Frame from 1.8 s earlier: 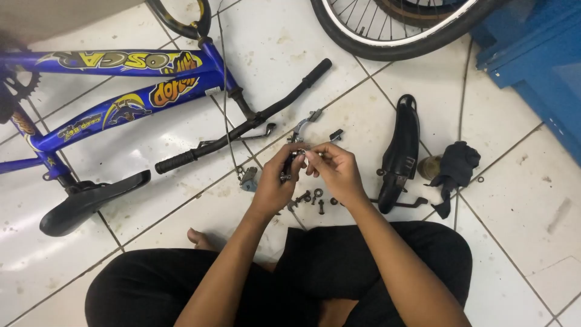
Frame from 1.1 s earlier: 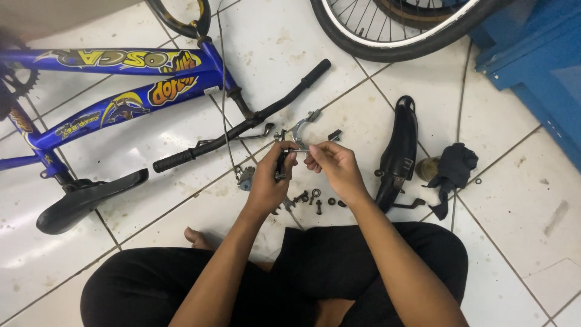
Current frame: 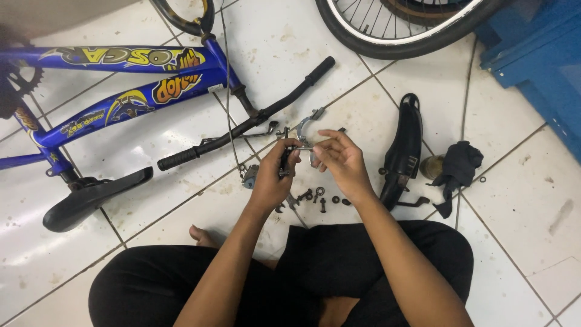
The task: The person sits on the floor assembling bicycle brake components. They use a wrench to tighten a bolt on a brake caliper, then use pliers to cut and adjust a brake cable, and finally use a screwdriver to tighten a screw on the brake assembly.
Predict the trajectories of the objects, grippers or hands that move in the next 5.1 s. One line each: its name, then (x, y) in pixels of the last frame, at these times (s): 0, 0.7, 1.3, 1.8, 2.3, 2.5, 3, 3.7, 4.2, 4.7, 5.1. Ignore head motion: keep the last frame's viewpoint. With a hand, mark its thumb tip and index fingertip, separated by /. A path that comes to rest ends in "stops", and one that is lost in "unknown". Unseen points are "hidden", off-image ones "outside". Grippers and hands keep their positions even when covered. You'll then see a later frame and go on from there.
dark offset ring wrench: (399, 204) (399, 204) (382, 194) (382, 154) (362, 155) (355, 158) (355, 145) stops
right hand: (316, 150)/(317, 140) (313, 158)/(313, 149) (350, 183)/(344, 181) (400, 129)/(401, 124) (384, 136)/(387, 134) (373, 137)/(379, 136) (336, 140)/(335, 135) (316, 145)/(310, 163) (316, 146)/(311, 162) (311, 151)/(309, 157) (316, 147)/(312, 157)

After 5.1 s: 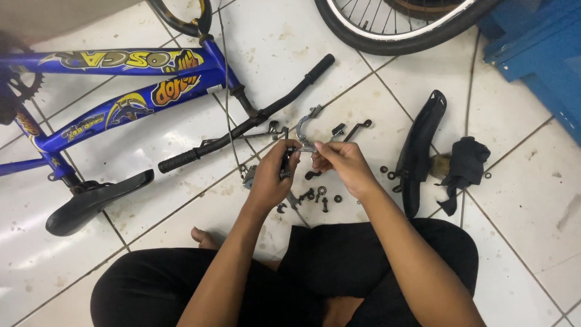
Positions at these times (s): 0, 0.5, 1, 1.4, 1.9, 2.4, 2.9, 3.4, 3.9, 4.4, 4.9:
black brake caliper: (286, 158) (286, 159) (285, 158) (285, 158) (284, 157) (283, 156) (298, 157) (302, 161) (330, 144) (316, 152) (290, 159)
left hand: (299, 153)/(301, 145) (299, 153)/(300, 146) (298, 156)/(302, 144) (296, 156)/(298, 146) (296, 154)/(298, 146) (295, 153)/(295, 145) (304, 163)/(304, 131) (320, 181)/(299, 131) (257, 132)/(260, 117) (289, 139)/(294, 128) (287, 143)/(305, 153)
right hand: (316, 146)/(313, 156) (314, 145)/(310, 154) (312, 150)/(309, 153) (313, 146)/(308, 157) (309, 153)/(309, 153) (322, 146)/(319, 141) (305, 157)/(306, 156) (313, 159)/(308, 166) (352, 138)/(354, 153) (326, 153)/(322, 158) (332, 145)/(326, 143)

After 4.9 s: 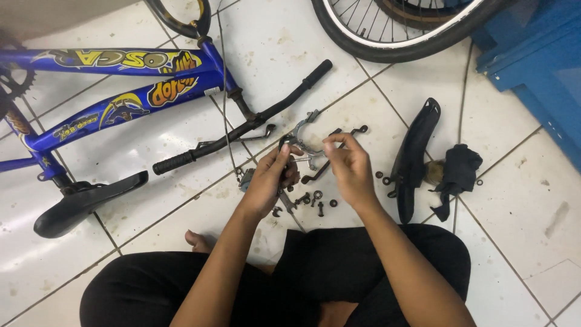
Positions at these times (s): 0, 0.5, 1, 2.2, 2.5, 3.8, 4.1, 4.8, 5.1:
black brake caliper: (287, 162) (276, 157) (281, 160) stops
left hand: (284, 145)/(303, 156) (287, 148)/(292, 157) (293, 151)/(297, 162) (292, 150)/(297, 160) (291, 149)/(295, 159) (300, 156)/(301, 167) (298, 153)/(299, 165) stops
right hand: (329, 148)/(324, 146) (322, 154)/(318, 142) (314, 157)/(317, 149) (308, 157)/(308, 149) (308, 156)/(303, 148) (319, 148)/(321, 184) (312, 161)/(312, 151) (314, 167)/(313, 160) (311, 174)/(313, 173)

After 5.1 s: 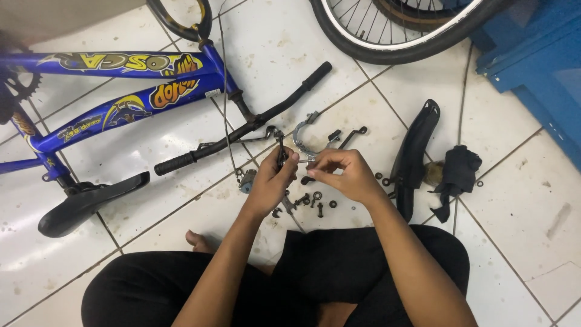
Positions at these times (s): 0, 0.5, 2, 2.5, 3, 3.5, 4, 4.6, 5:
right hand: (311, 175)/(313, 173) (313, 164)/(311, 161) (334, 143)/(318, 173) (312, 166)/(312, 147) (307, 165)/(311, 145) (309, 161)/(312, 150) (305, 164)/(308, 169) (310, 157)/(313, 183) (306, 163)/(307, 170)

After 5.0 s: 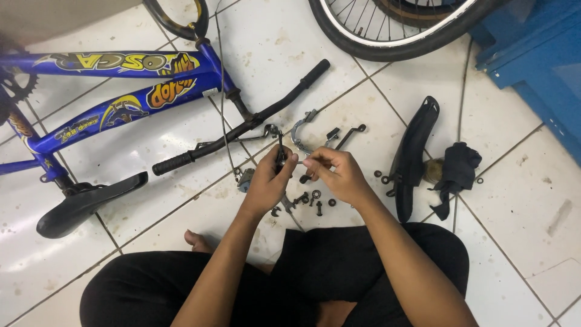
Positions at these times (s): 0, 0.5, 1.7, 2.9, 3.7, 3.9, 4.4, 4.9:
black brake caliper: (281, 158) (284, 159) (281, 159) (282, 159) (296, 169) (298, 168) (322, 147) (336, 131)
left hand: (294, 154)/(294, 165) (296, 156)/(296, 166) (294, 155)/(293, 166) (295, 153)/(294, 167) (312, 185)/(294, 185) (310, 188)/(301, 182) (283, 171)/(280, 143) (254, 145)/(247, 132)
right hand: (306, 162)/(306, 169) (312, 153)/(311, 181) (298, 162)/(304, 172) (305, 159)/(305, 175) (300, 162)/(301, 168) (301, 159)/(301, 167) (330, 138)/(324, 144) (345, 134)/(347, 137)

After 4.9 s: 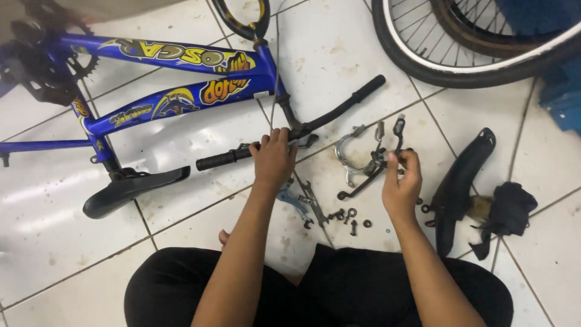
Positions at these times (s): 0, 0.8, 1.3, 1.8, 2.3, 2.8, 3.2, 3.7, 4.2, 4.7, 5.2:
blue bicycle frame with handlebar: (180, 99) (176, 100) (159, 101) (165, 99) (168, 104) (176, 99) (186, 96) (167, 107) (177, 112) stops
blue-grey brake lever with cable: (290, 198) (290, 198) (290, 198) (290, 198) (290, 198) (290, 198) (290, 198) (275, 200) (360, 219) (370, 224) (399, 219)
left hand: (293, 149)/(288, 135) (304, 147)/(294, 141) (295, 146)/(286, 139) (309, 159)/(298, 153) (304, 155)/(301, 143) (299, 145)/(296, 134) (289, 141)/(291, 131) (300, 149)/(307, 138) (257, 165)/(264, 148) (284, 159)/(279, 108) (279, 142)/(278, 119)
right hand: (393, 154)/(393, 157) (393, 160)/(419, 150) (349, 175)/(355, 150) (302, 156)/(317, 134) (309, 146)/(321, 112) (303, 142)/(314, 111) (307, 147)/(308, 118) (265, 198)/(284, 168) (349, 183)/(346, 165) (359, 189)/(341, 179) (394, 197)/(376, 186)

